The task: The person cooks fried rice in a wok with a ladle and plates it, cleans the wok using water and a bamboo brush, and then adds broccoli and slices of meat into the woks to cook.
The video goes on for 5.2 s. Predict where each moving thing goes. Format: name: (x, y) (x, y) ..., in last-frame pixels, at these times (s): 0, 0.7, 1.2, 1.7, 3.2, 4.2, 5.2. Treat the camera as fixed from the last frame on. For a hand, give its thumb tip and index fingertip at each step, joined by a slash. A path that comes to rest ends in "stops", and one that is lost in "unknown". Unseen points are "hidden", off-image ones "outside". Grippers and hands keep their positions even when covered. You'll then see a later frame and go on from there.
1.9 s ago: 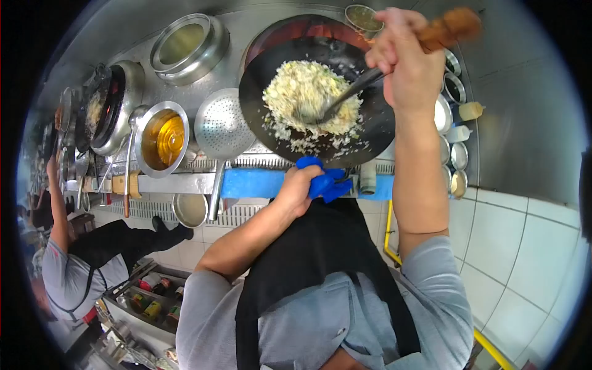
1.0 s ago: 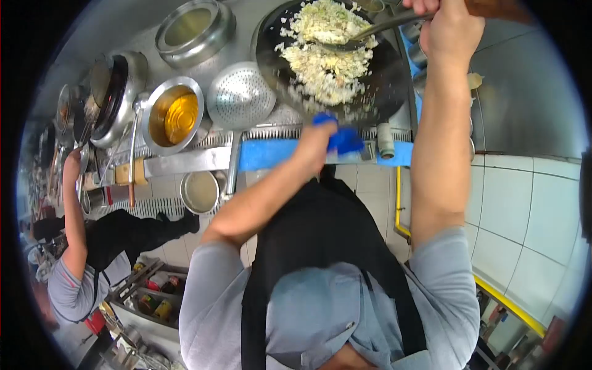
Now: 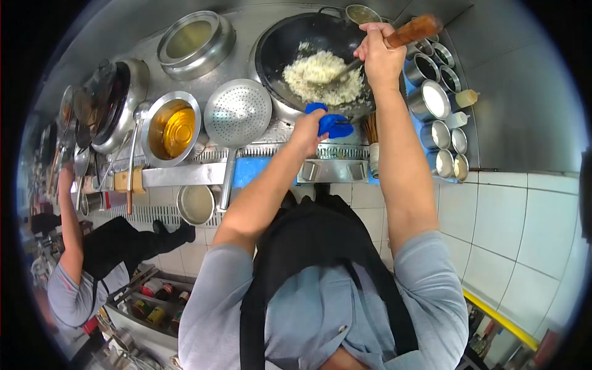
black wok: (319, 65) (318, 59) (317, 60) (315, 59) (321, 78) (316, 65) (318, 61)
metal ladle with wooden handle: (361, 61) (355, 15) (352, 26) (347, 24) (369, 47) (351, 66) (357, 65)
folded blue cloth: (331, 123) (327, 121) (327, 122) (327, 122) (335, 157) (329, 126) (328, 114)
fried rice: (322, 78) (325, 60) (320, 59) (321, 62) (320, 78) (321, 76) (319, 66)
left hand: (324, 111)/(325, 113) (323, 105)/(324, 107) (325, 106)/(326, 108) (325, 105)/(325, 107) (329, 149)/(331, 149) (321, 122)/(322, 123) (320, 103)/(321, 106)
right hand: (370, 26)/(360, 29) outside outside outside outside/(391, 2) (356, 42)/(352, 46) (358, 65)/(358, 58)

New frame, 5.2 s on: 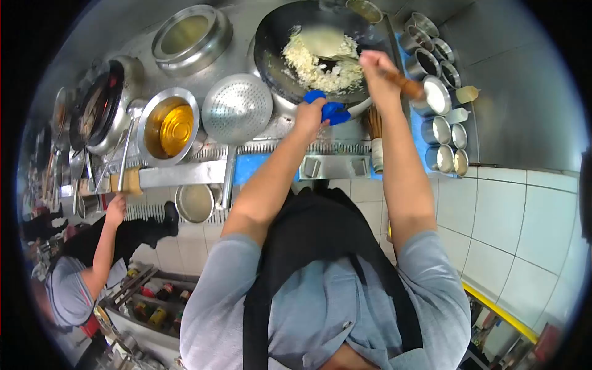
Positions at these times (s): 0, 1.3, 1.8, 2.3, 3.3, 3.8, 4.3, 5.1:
metal ladle with wooden handle: (361, 61) (373, 91) (363, 100) (342, 87) (389, 103) (389, 103) (387, 98) (379, 83)
folded blue cloth: (330, 109) (274, 165) stops
sauce squeeze bottle with yellow cap: (465, 94) (465, 94) (465, 94) (465, 94) (472, 93) (493, 85) (355, 78) (277, 62)
left hand: (324, 99)/(324, 102) (291, 166)/(272, 157) (348, 126)/(349, 102) (346, 127)/(348, 106) (400, 129)/(397, 105) (436, 126)/(436, 98) (340, 100)/(333, 67) (253, 73)/(259, 54)
right hand: (365, 61)/(364, 54) (413, 135)/(408, 109) (409, 152)/(401, 123) (378, 139)/(363, 107) (471, 93)/(479, 88) (487, 86)/(499, 78) (415, 134)/(422, 107) (383, 133)/(386, 114)

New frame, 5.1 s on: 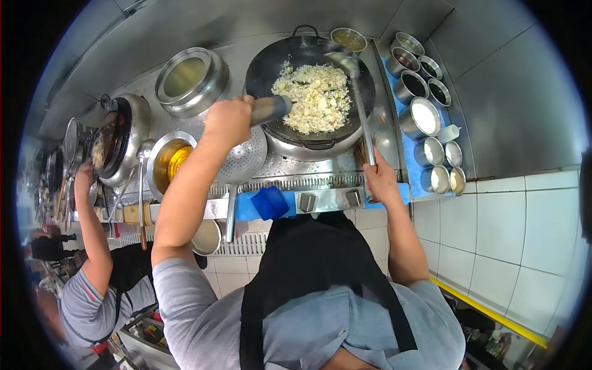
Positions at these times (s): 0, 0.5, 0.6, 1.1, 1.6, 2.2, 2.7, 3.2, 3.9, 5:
metal ladle with wooden handle: (362, 116) (340, 139) (342, 130) (350, 124) (356, 122) (376, 141) (376, 141) (366, 135) (338, 127) (351, 127)
folded blue cloth: (269, 203) (269, 203) (269, 203) (269, 203) (269, 203) (269, 203) (269, 203) (269, 203) (272, 202) (319, 148)
sauce squeeze bottle with yellow cap: (260, 111) (238, 97) (234, 97) (261, 126) (244, 115) (445, 82) (452, 108) stops
left hand: (240, 124)/(244, 105) (222, 105)/(224, 95) (217, 107)/(218, 96) (242, 135)/(245, 121) (234, 132)/(225, 116) (454, 100)/(445, 83) (454, 120)/(448, 103) (372, 157)/(367, 141) (273, 204)/(263, 201) (314, 141)/(315, 142)
right hand: (366, 166)/(370, 147) (363, 184)/(358, 169) (356, 172)/(356, 154) (370, 186)/(371, 162) (370, 163)/(370, 140) (422, 195)/(422, 175) (446, 222)/(447, 211) (392, 171)/(387, 143) (375, 163)/(365, 137) (392, 175)/(383, 149)

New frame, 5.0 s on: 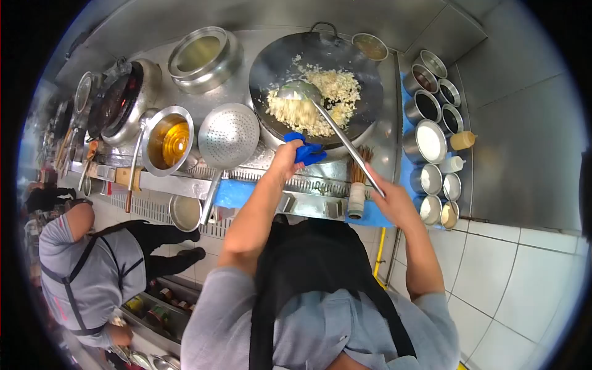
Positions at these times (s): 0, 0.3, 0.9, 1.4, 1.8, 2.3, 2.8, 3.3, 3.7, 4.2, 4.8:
black wok: (316, 88) (317, 107) (318, 97) (319, 100) (318, 90) stops
metal ladle with wooden handle: (340, 136) (367, 186) (335, 140) (336, 141) (345, 128) (345, 113) (378, 130) (365, 116) (368, 107) (342, 123) (333, 109)
folded blue cloth: (307, 151) (318, 180) (311, 166) (311, 174) (308, 149) (255, 215) (271, 210) (280, 206) (281, 212) (294, 204) (319, 151)
fried rice: (314, 100) (316, 128) (312, 103) (312, 102) (313, 99) (311, 92) (310, 92) (311, 89) (311, 91) (318, 95) (316, 92)
left hand: (303, 143)/(304, 144) (309, 170)/(310, 170) (304, 159)/(307, 159) (304, 168)/(306, 168) (300, 138)/(305, 141) (244, 203)/(253, 199) (259, 201)/(267, 195) (271, 199)/(274, 193) (270, 204)/(273, 198) (285, 196)/(288, 192) (313, 142)/(314, 143)
right hand: (374, 195)/(369, 167) (415, 243)/(404, 214) (358, 191)/(356, 162) (354, 199)/(354, 169) (362, 190)/(366, 160) (353, 153)/(355, 132) (399, 174)/(395, 152) (379, 153)/(375, 132) (384, 142)/(384, 119) (379, 159)/(366, 133) (359, 152)/(349, 123)

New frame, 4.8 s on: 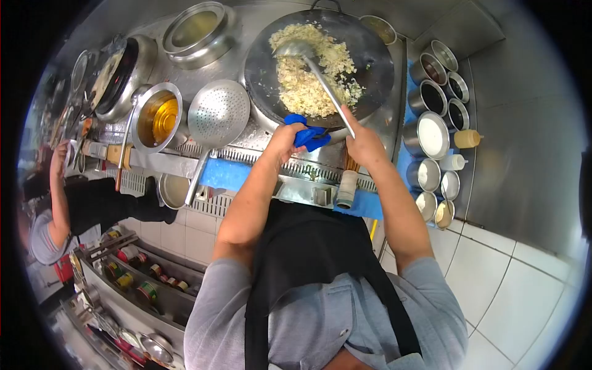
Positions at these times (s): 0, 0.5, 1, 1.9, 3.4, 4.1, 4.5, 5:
black wok: (319, 69) (317, 71) (315, 71) (318, 72) (301, 81) (303, 74) (308, 72) (312, 70)
metal ladle with wooden handle: (328, 91) (368, 99) (341, 87) (338, 78) (364, 140) (349, 133) (329, 105) (334, 79)
fried rice: (313, 72) (313, 74) (309, 76) (313, 74) (288, 97) (295, 89) (308, 69) (307, 72)
left hand: (304, 125)/(305, 126) (297, 124)/(299, 125) (296, 125)/(299, 127) (298, 123)/(298, 123) (290, 127)/(293, 128) (294, 126)/(297, 127) stops
right hand: (353, 140)/(345, 107) (380, 146)/(383, 118) (349, 129)/(352, 103) (351, 116)/(352, 90) (372, 210)/(384, 178) (386, 193)/(378, 157) (360, 162)/(350, 130) (345, 114)/(347, 85)

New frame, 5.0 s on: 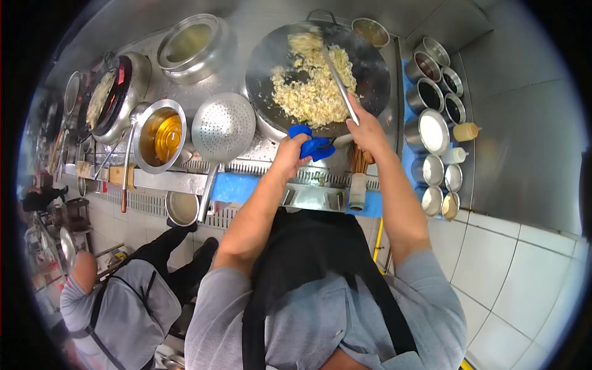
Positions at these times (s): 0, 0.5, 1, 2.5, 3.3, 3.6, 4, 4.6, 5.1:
metal ladle with wooden handle: (340, 87) (341, 117) (333, 119) (384, 131) (369, 116) (331, 116) (357, 91) (391, 152) (344, 140)
folded blue cloth: (314, 145) (310, 145) (243, 187) (239, 188) (239, 188) (241, 189) (243, 195) (286, 195) (280, 206)
fried rice: (314, 81) (311, 91) (305, 91) (310, 95) (301, 87) (301, 84) (305, 83) (316, 88) (307, 81)
left hand: (308, 135)/(309, 135) (298, 132)/(306, 135) (243, 189)/(225, 178) (316, 198)/(319, 196) (230, 200)/(215, 193) (239, 189)/(222, 182) (238, 195)/(237, 189) (279, 185)/(285, 172) (270, 197)/(277, 187)
right hand: (353, 120)/(353, 92) (360, 156)/(358, 133) (352, 159)/(349, 134) (429, 191)/(419, 162) (399, 172)/(387, 140) (354, 168)/(347, 135) (357, 127)/(366, 103) (435, 209)/(425, 177) (383, 186)/(375, 156)

